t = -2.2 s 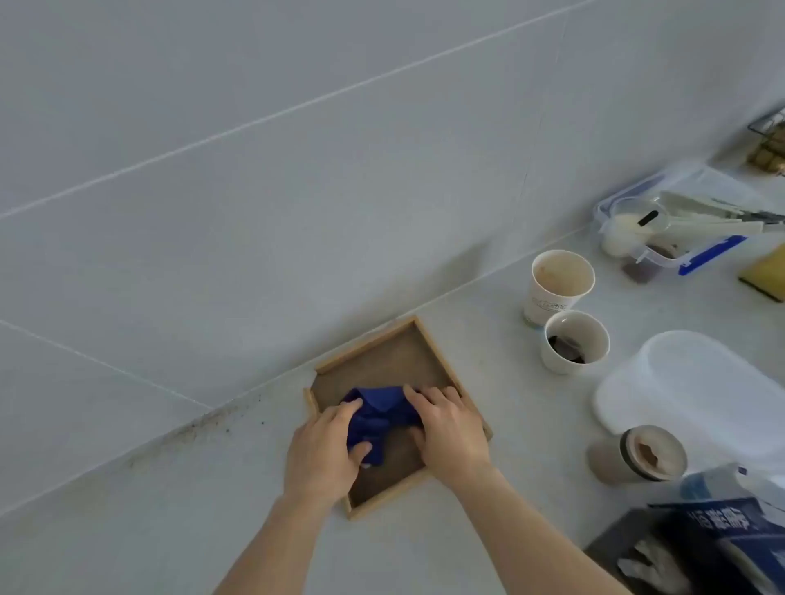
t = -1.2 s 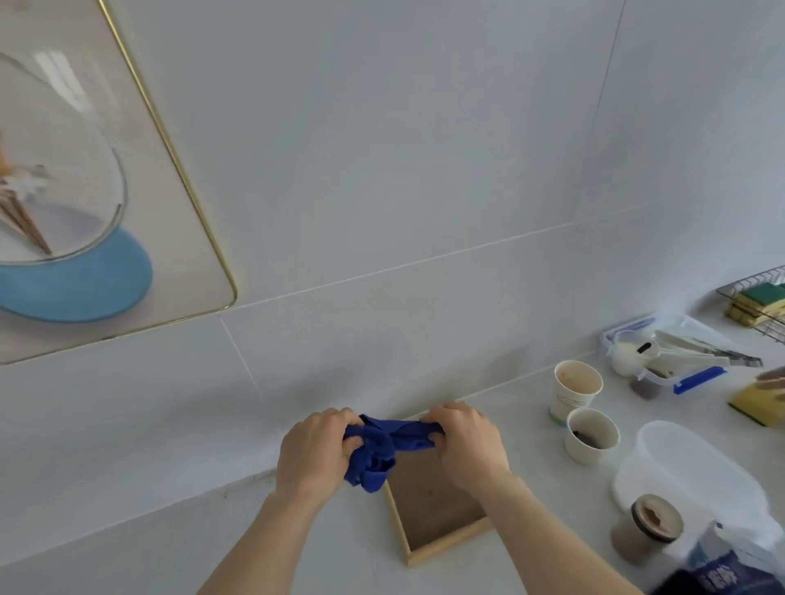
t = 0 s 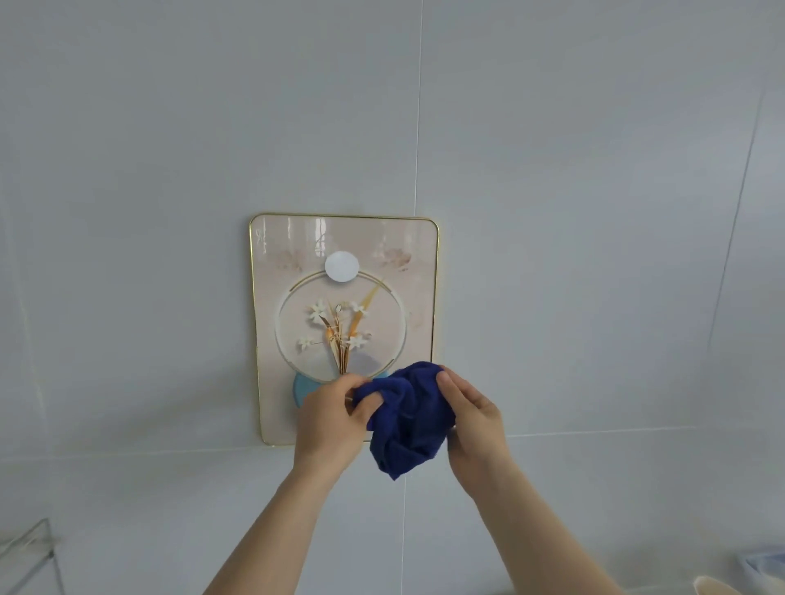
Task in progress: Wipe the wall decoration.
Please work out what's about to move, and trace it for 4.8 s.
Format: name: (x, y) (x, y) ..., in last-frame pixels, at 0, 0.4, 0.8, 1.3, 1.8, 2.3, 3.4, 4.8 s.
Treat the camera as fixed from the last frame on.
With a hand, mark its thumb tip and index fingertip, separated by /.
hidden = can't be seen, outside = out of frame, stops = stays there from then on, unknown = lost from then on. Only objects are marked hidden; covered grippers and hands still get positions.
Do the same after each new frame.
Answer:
blue rag: (406, 415) (407, 397) (444, 313) (422, 295) (420, 320) (424, 363) (418, 230) (396, 255)
left hand: (378, 391)/(377, 390) (391, 345)/(406, 356) (388, 318)/(374, 297) (375, 309)/(365, 274) stops
right hand: (438, 379)/(427, 377) (404, 372)/(397, 361) (437, 321)/(451, 288) (415, 305)/(415, 271) (420, 328)/(413, 301) (432, 366)/(414, 345) (416, 235)/(417, 201) (385, 262)/(381, 242)

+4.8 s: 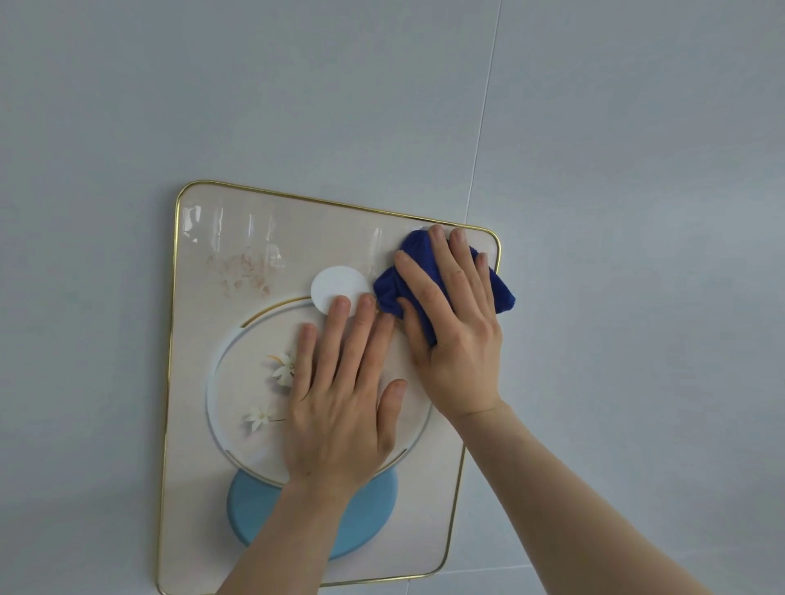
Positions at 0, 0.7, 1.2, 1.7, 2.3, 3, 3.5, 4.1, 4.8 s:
blue rag: (432, 280) (442, 311) (462, 376) (488, 438) (529, 468) (246, 203) (246, 237) (253, 271) (280, 317)
left hand: (390, 369)/(375, 308) (390, 371)/(368, 308) (389, 371)/(370, 307) (384, 373)/(371, 307) (365, 374)/(353, 295) (229, 326)/(173, 237) (204, 315)/(173, 241) stops
right hand: (412, 288)/(409, 255) (421, 319)/(416, 287) (469, 392)/(438, 363) (522, 458)/(462, 422) (549, 425)/(551, 386) (257, 222)/(253, 157) (225, 245)/(218, 206) (229, 282)/(214, 243) (251, 327)/(238, 292)

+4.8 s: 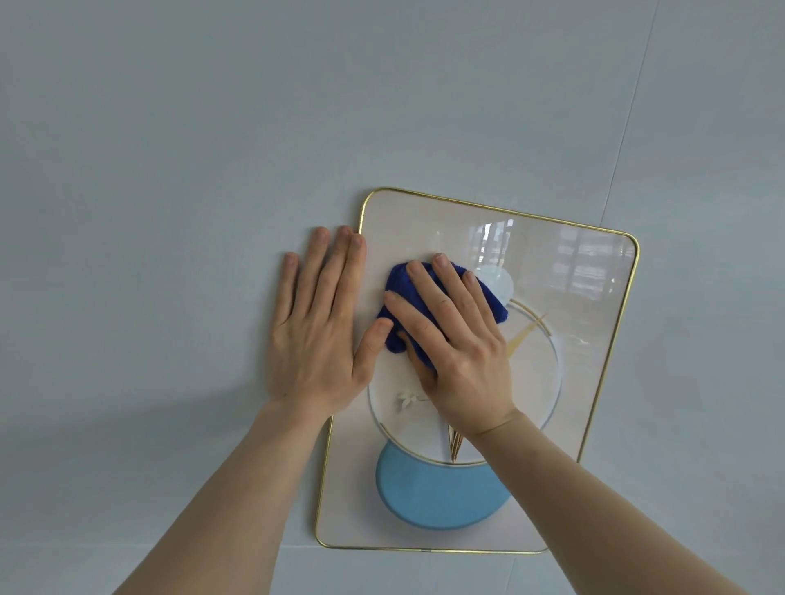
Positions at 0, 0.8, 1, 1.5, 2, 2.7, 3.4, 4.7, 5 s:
blue rag: (437, 309) (463, 363) (475, 386) (574, 502) outside outside (515, 416) outside outside
left hand: (382, 306)/(349, 238) (381, 306)/(349, 238) (377, 305)/(348, 238) (348, 397)/(331, 342) (483, 586)/(466, 514) outside/(552, 554) (461, 469)/(448, 390) outside/(631, 535) (632, 586)/(608, 529)
right hand: (408, 318)/(401, 286) (455, 382)/(432, 353) (474, 399)/(442, 375) (596, 562)/(542, 511) outside/(600, 593) outside/(552, 582) (507, 448)/(505, 392) outside/(603, 562) outside

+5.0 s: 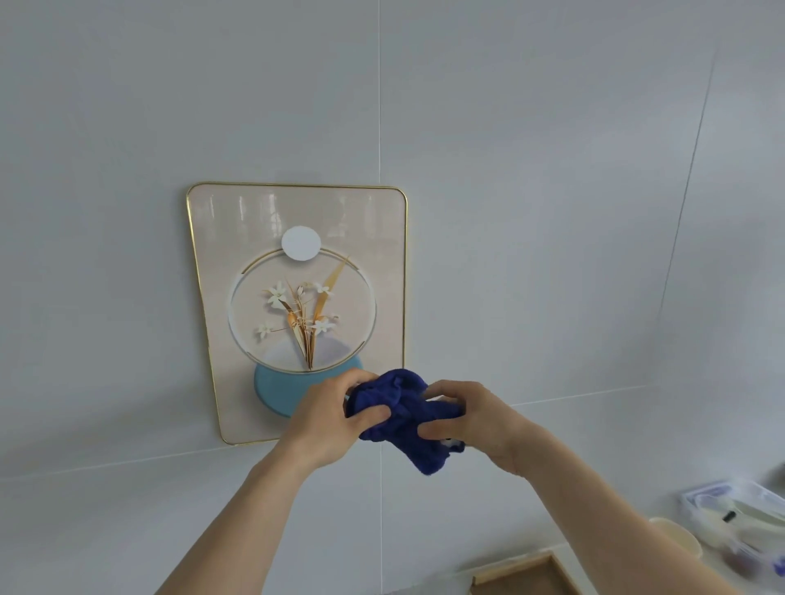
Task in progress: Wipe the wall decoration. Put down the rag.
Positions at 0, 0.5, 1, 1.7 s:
blue rag: (404, 415) (443, 441) (523, 503) outside
left hand: (388, 408)/(383, 383) (429, 444)/(428, 424) (513, 505)/(508, 484) outside/(533, 589)
right hand: (424, 436)/(414, 410) (496, 448)/(480, 439) (557, 512)/(548, 496) outside

